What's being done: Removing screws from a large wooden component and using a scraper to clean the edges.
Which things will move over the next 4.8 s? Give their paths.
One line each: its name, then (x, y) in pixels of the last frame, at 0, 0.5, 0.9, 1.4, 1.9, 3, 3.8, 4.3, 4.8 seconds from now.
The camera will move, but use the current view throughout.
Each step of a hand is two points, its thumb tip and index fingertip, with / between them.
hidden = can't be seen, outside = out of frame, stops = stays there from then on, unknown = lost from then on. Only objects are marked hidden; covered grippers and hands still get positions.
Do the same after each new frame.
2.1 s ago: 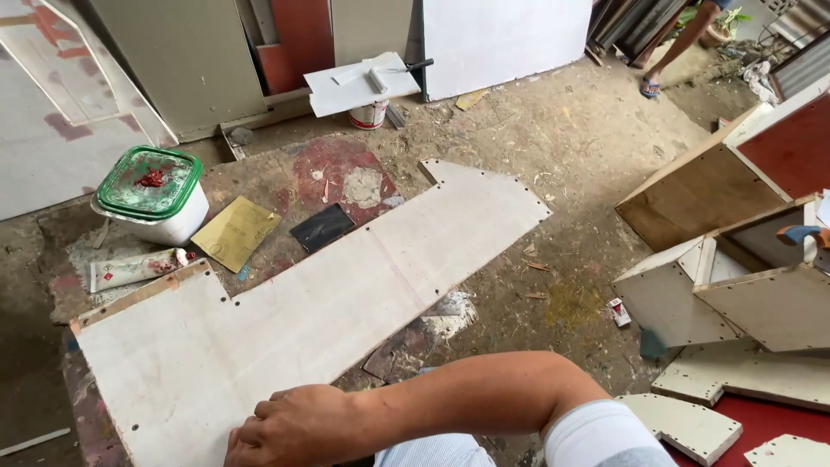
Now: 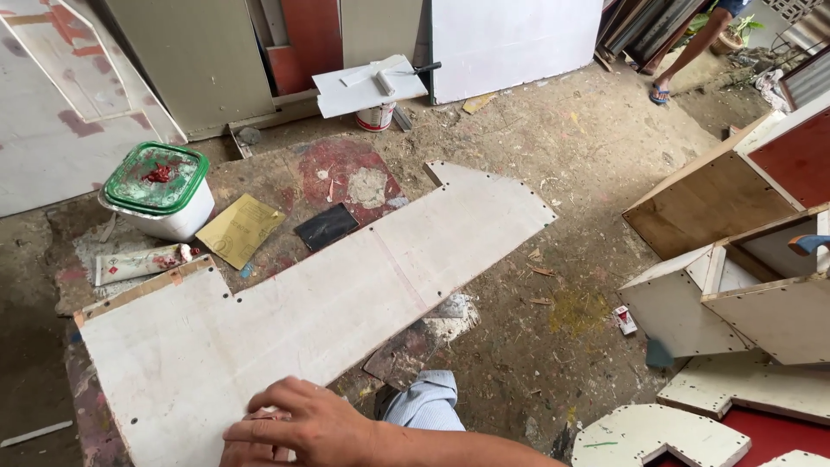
red-handled screwdriver: hidden hidden hidden (286, 423) (277, 405) (341, 298) (338, 314) stops
paint-stained metal scraper blade: (401, 355) (401, 355) (401, 355) (401, 355) (401, 355) (401, 355) (400, 359) (442, 343) (304, 402)
right hand: (253, 455)/(229, 430) (261, 445)/(227, 428) (264, 433)/(237, 417) (263, 425)/(233, 419) (271, 417)/(249, 404) (345, 301)/(366, 292) (404, 386)/(384, 366) (454, 349)/(451, 346) (300, 426)/(288, 398)

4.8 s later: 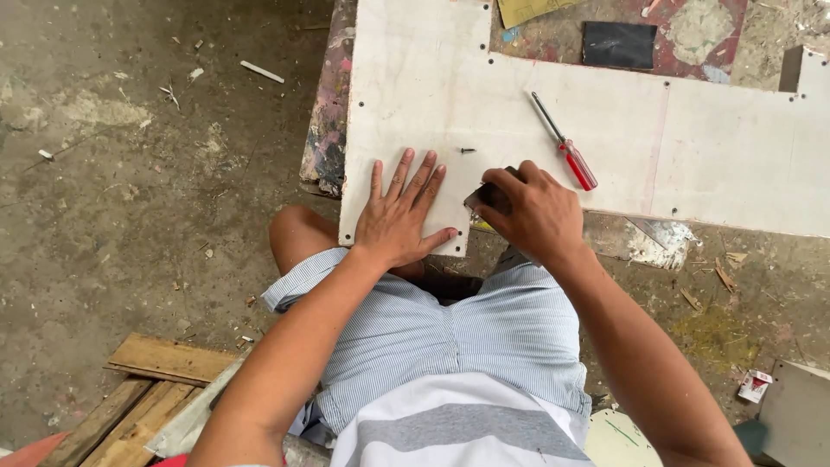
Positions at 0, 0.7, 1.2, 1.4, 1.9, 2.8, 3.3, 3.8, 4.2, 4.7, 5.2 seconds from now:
paint-stained metal scraper blade: (495, 195) (490, 187) (503, 239) (508, 228) (527, 177) (517, 177) (492, 158) (463, 192) (496, 256) (491, 250) (483, 249)
left hand: (460, 231)/(442, 167) (448, 263)/(447, 167) (447, 262)/(446, 168) (460, 257)/(445, 170) (498, 174)/(492, 178) (436, 147)/(433, 120) (437, 147)/(433, 120) (437, 148)/(432, 121) (437, 148)/(433, 121) (436, 153)/(434, 123) (435, 155)/(435, 117)
right hand: (482, 210)/(489, 179) (475, 207)/(476, 183) (471, 211)/(486, 194) (495, 218)/(518, 165) (491, 194)/(495, 189) (488, 199)/(480, 215) (484, 184)/(486, 194) (477, 197)/(467, 194) (496, 251)/(479, 230) (482, 243)/(464, 226) (478, 265)/(464, 226)

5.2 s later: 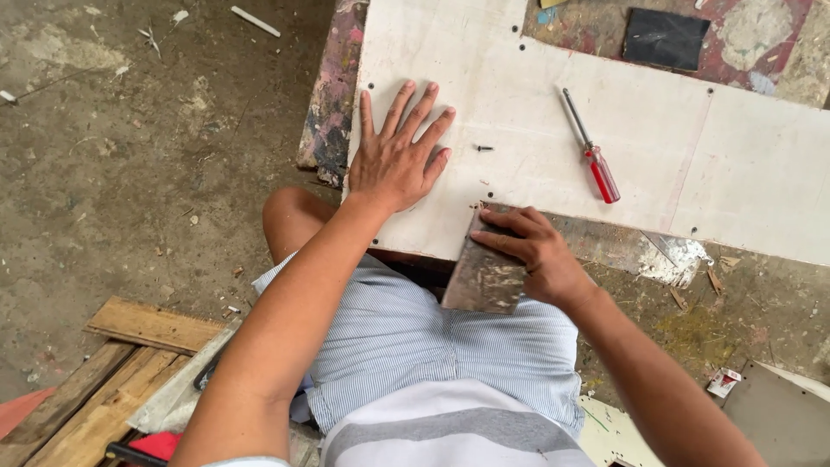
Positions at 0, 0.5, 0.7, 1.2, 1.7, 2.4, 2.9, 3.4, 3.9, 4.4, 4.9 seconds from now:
paint-stained metal scraper blade: (490, 259) (455, 245) (541, 220) (540, 213) (530, 179) (454, 206) (486, 276) (445, 244) (591, 182) (565, 210) (519, 174)
left hand: (449, 154)/(452, 110) (448, 154)/(452, 110) (448, 153)/(451, 113) (448, 154)/(450, 114) (449, 153)/(451, 114) (451, 151)/(450, 115) (451, 153)/(451, 115) (449, 151)/(450, 114) (444, 152)/(450, 128) (475, 199)/(464, 184) (450, 174)/(446, 155)
right hand: (483, 275)/(473, 235) (458, 248)/(468, 214) (510, 227)/(507, 225) (501, 237)/(498, 243) (504, 211)/(506, 221) (481, 209)/(465, 201) (508, 258)/(475, 244) (481, 251)/(461, 218) (549, 200)/(547, 195) (532, 222)/(542, 213) (519, 188)/(521, 143)

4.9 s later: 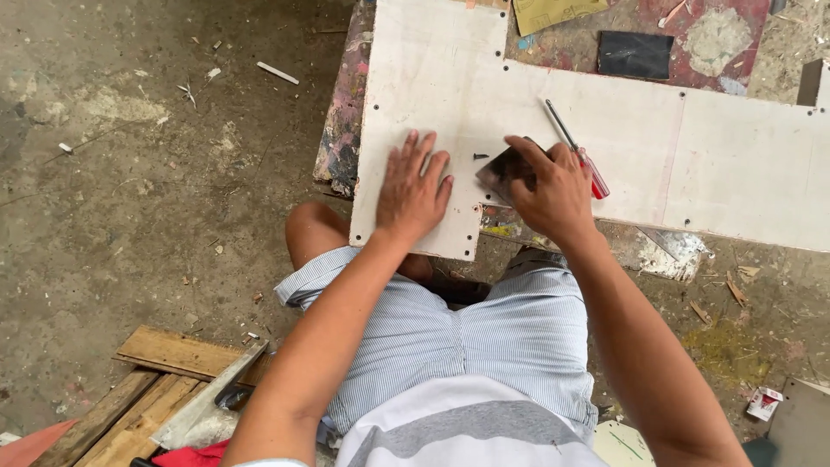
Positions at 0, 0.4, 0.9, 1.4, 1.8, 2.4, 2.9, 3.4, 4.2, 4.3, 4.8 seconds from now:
paint-stained metal scraper blade: (512, 170) (508, 180) (511, 184) (550, 223) (669, 182) (654, 171) stops
small black screw: (481, 156) (481, 156) (481, 156) (481, 156) (481, 156) (481, 156) (494, 174) (481, 206) (477, 213) (475, 210) (479, 202)
left hand: (452, 177)/(447, 160) (452, 175)/(444, 151) (452, 175)/(444, 151) (451, 183)/(456, 168) (468, 232)/(475, 189) (461, 216)/(470, 188) (463, 233)/(480, 206) (460, 227)/(467, 205) (462, 220)/(468, 200) (468, 218)/(470, 199) (478, 212)/(475, 201)
right hand: (514, 184)/(513, 144) (490, 203)/(484, 168) (483, 205)/(485, 176) (509, 198)/(533, 182) (675, 165)/(710, 141) (497, 162)/(492, 145) (493, 179)/(496, 172) (488, 211)/(487, 203) (484, 212)/(479, 206) (483, 210)/(479, 205) (562, 176)/(565, 157)

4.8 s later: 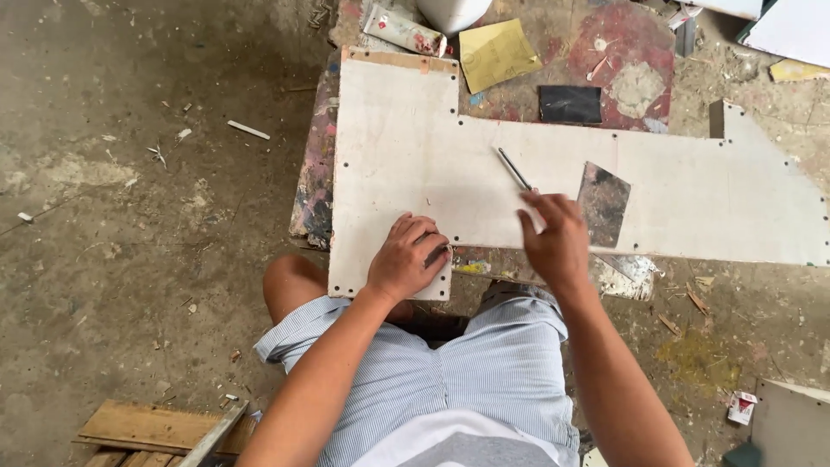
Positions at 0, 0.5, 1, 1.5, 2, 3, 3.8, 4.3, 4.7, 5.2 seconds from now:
red-handled screwdriver: (530, 191) (518, 228) (509, 248) (501, 245) (484, 232) (464, 251) (453, 241) (453, 237) (460, 242) (464, 238)
right hand: (519, 218)/(520, 201) (530, 234)/(519, 218) (515, 257)/(507, 241) (508, 248)/(501, 237) (493, 233)/(489, 235) (470, 255)/(459, 239) (448, 235)/(447, 228) (456, 240)/(451, 224) (461, 238)/(477, 232) (458, 232)/(483, 225)

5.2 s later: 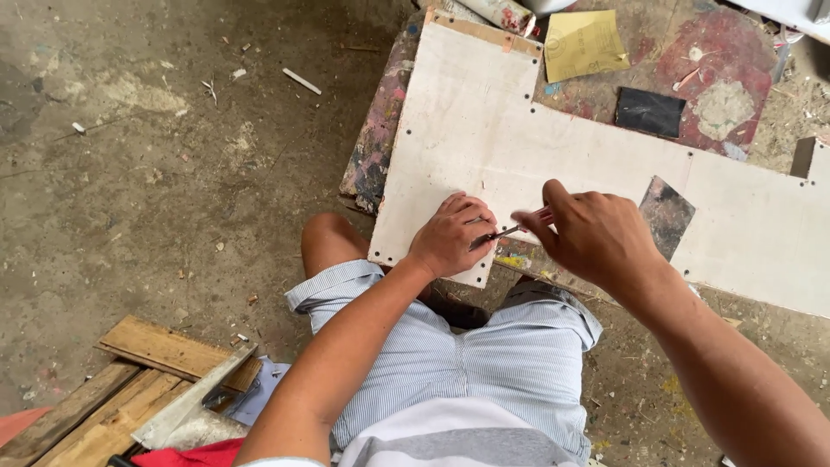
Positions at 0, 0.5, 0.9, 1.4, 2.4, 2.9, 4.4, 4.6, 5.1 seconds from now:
red-handled screwdriver: (527, 224) (523, 225) (525, 228) (522, 229) (519, 230) (520, 230) (514, 231) stops
right hand: (522, 218)/(547, 215) (530, 223)/(550, 221) (532, 223)/(553, 225) (520, 222)/(557, 227) (514, 239)/(535, 230) (523, 241)/(547, 239) (512, 233)/(532, 227) (515, 246)/(525, 240) (530, 242)/(538, 240)

